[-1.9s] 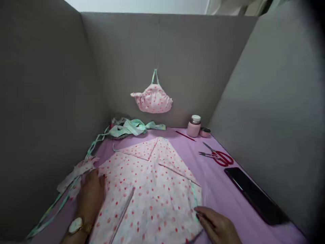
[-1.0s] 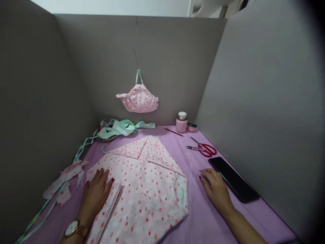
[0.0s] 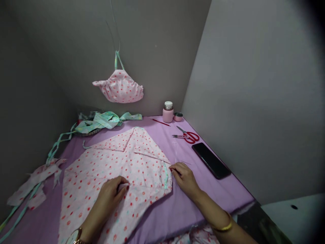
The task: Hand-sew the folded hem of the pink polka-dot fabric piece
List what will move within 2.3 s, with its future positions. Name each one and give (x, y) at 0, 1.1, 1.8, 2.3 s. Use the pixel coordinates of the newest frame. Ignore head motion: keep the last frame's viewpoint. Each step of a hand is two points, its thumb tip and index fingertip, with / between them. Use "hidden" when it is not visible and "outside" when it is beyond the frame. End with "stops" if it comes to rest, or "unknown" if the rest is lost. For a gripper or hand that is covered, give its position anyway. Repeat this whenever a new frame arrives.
pink polka-dot fabric piece: (118, 179) (119, 175) (121, 177) (125, 175)
left hand: (128, 185)/(128, 188) (116, 182)/(117, 183) (101, 181)/(105, 177) (112, 169)/(114, 172)
right hand: (173, 169)/(169, 170) (164, 182)/(168, 186) (166, 178)/(170, 184) (165, 178)/(169, 184)

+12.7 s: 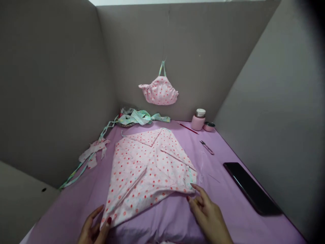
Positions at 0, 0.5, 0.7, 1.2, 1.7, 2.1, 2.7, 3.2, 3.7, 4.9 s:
right hand: (190, 199)/(189, 188) (191, 195)/(190, 192) (196, 193)/(194, 194) (202, 187)/(200, 184) (205, 183)/(202, 183) (199, 195)/(193, 192) (167, 210)/(161, 201) (157, 214)/(152, 197) (137, 164)/(138, 160) (123, 182)/(122, 166)

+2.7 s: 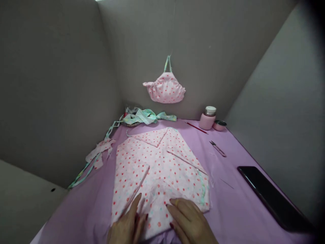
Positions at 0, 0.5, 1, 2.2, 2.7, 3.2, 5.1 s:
pink polka-dot fabric piece: (158, 176) (157, 177) (156, 179) (155, 177) (156, 176) (156, 175) (152, 174)
left hand: (140, 216)/(139, 198) (119, 235)/(123, 218) (116, 162)/(117, 154) (117, 202)/(115, 184) (111, 187)/(115, 173) (129, 162)/(125, 152) (112, 203)/(117, 189)
right hand: (175, 219)/(168, 209) (164, 221)/(159, 202) (143, 166)/(144, 161) (128, 184)/(128, 167) (111, 203)/(114, 179) (115, 203)/(119, 187) (119, 162)/(116, 154)

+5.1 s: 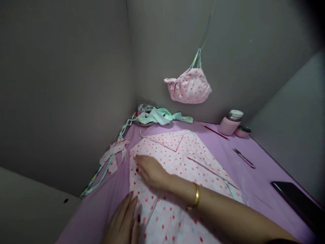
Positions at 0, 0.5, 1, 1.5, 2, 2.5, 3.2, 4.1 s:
pink polka-dot fabric piece: (178, 186) (179, 188) (182, 187) (180, 184) (186, 189) (185, 190) (183, 189) (184, 187)
left hand: (134, 220)/(136, 201) (138, 181)/(138, 167) (155, 168)/(150, 156) (190, 193)/(190, 190) (132, 243)/(126, 239) outside (136, 159)/(132, 161) (142, 152)/(139, 157)
right hand: (138, 169)/(133, 159) (170, 165)/(166, 154) (192, 195)/(183, 183) (233, 215)/(225, 202) (232, 218)/(223, 204) (231, 217)/(224, 205) (191, 196)/(184, 193) (178, 216)/(172, 211)

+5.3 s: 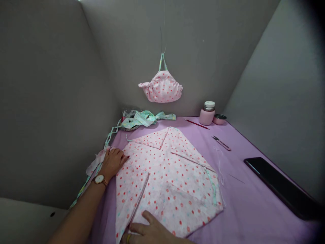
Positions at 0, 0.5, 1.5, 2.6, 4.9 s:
pink polka-dot fabric piece: (164, 180) (164, 181) (159, 173) (166, 184) (168, 189)
sewing needle with thread: (236, 179) (236, 179) (236, 179) (236, 179) (250, 168)
left hand: (127, 156)/(125, 157) (142, 175)/(135, 162) (124, 155)/(123, 158) (136, 187)/(133, 171) (177, 240)/(174, 205)
right hand: outside (131, 230)/(130, 204) (145, 175)/(147, 173) (136, 200)/(134, 183) (263, 177)/(258, 182)

